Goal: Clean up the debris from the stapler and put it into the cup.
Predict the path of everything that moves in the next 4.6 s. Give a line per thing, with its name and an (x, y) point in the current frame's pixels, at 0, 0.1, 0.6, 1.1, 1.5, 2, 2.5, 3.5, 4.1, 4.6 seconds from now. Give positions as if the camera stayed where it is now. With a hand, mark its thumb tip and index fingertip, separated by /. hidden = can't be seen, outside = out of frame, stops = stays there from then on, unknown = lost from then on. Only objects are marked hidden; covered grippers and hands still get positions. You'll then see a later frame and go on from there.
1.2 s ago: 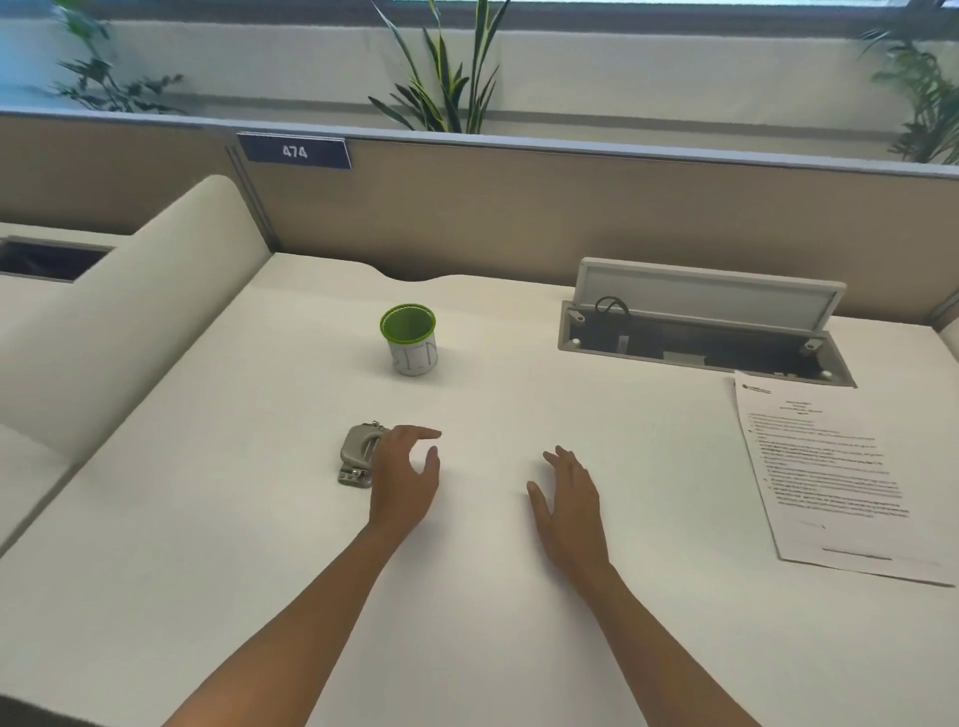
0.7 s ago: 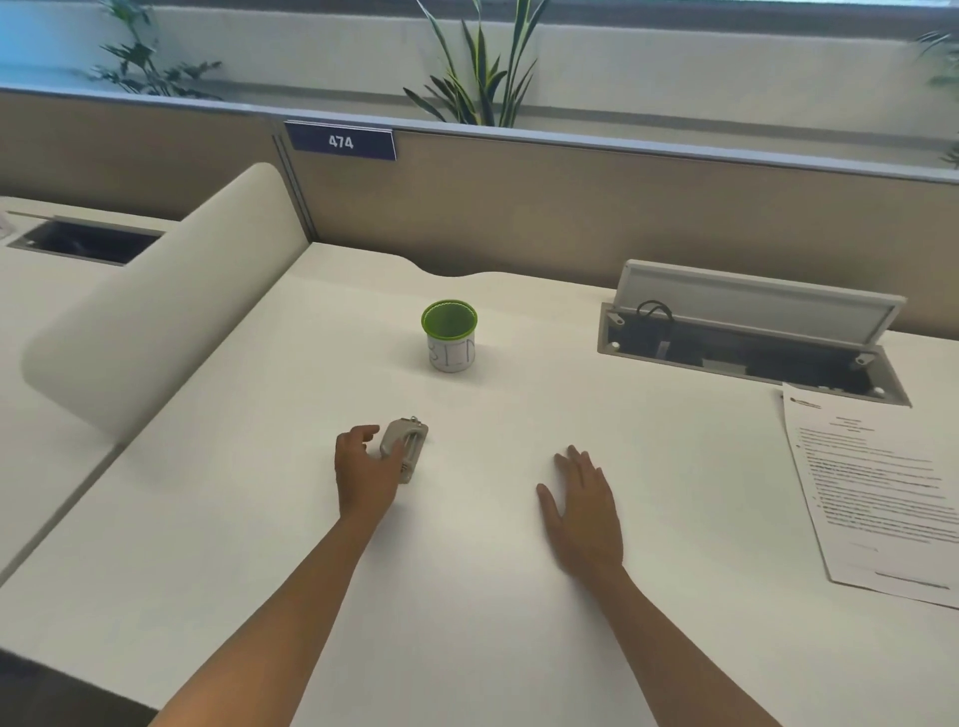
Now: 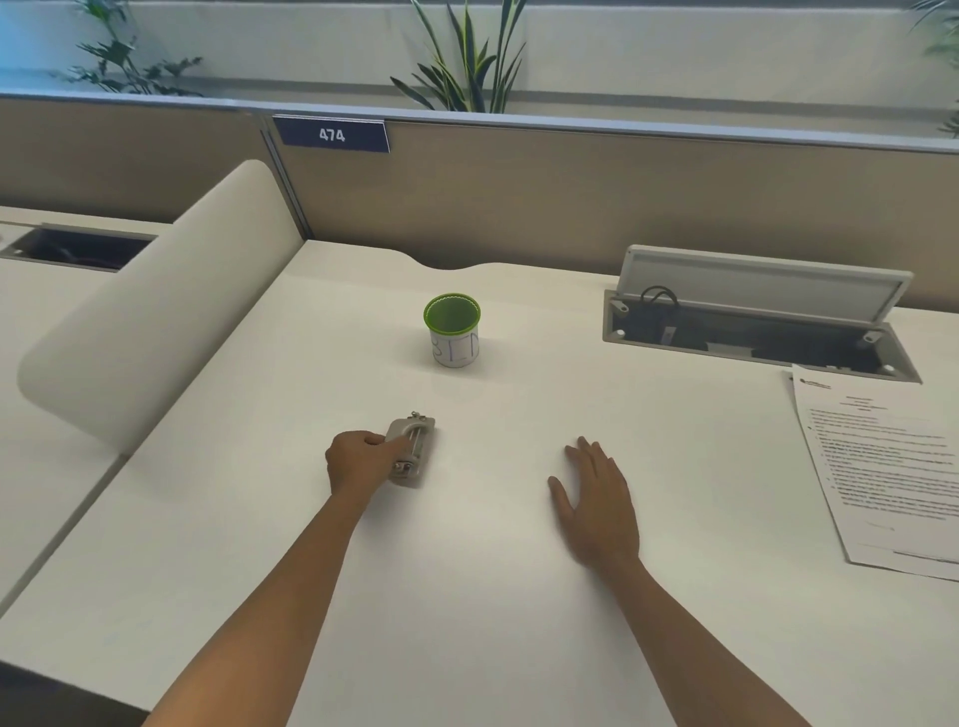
gray metal hole punch (stapler): (409, 450) (394, 437) (380, 424) (379, 433) (373, 434) (415, 423) (423, 425) (406, 420) (377, 417) (350, 426)
left hand: (402, 443)/(392, 453) (391, 437)/(386, 445) (372, 431)/(370, 437) (370, 437)/(367, 444) (366, 437)/(361, 442) (400, 431)/(413, 431) (411, 434)/(426, 438) (397, 429)/(401, 436) (368, 422)/(364, 428) (344, 430)/(336, 433)
right hand: (558, 480)/(572, 449) (558, 480)/(572, 449) (558, 478)/(571, 449) (557, 478)/(570, 450) (557, 478)/(570, 447) (481, 463)/(479, 452) (436, 466)/(429, 458) (453, 456)/(445, 459) (470, 473)/(462, 470) (476, 471)/(467, 467)

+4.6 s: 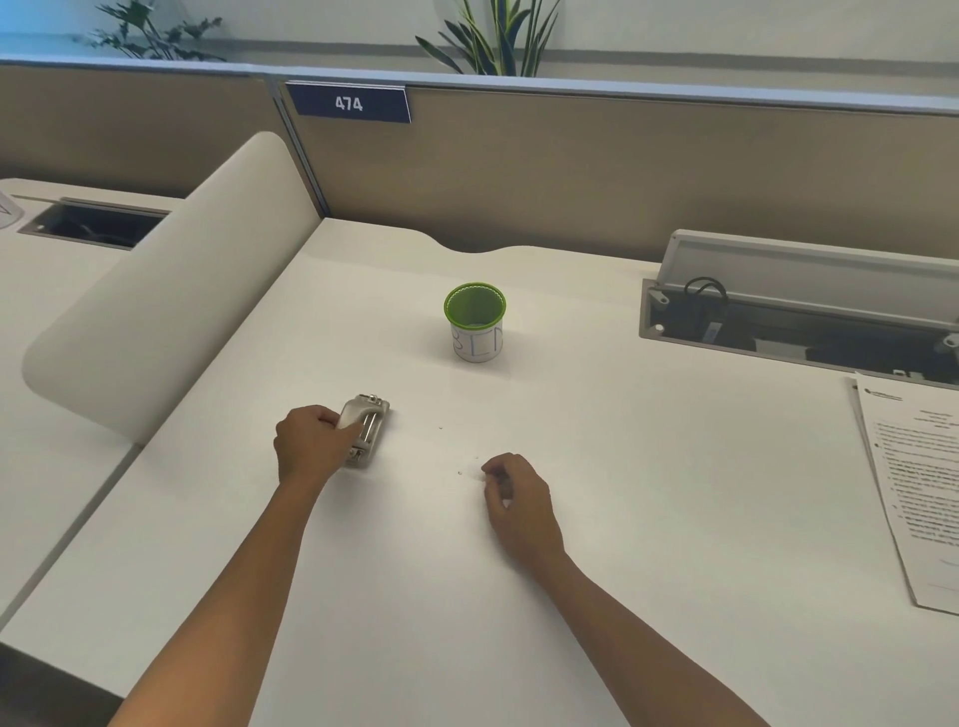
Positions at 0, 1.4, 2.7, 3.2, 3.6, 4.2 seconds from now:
tiny white paper bits: (465, 471) (449, 468) (463, 321) hidden hidden hidden
left hand: (357, 430)/(349, 434) (461, 473)/(452, 464) (461, 320)/(459, 321) (458, 304)/(455, 306) (438, 412)/(439, 410) (435, 426)/(436, 432)
right hand: (497, 480)/(487, 475) (501, 451)/(489, 447) (530, 430)/(521, 421) stops

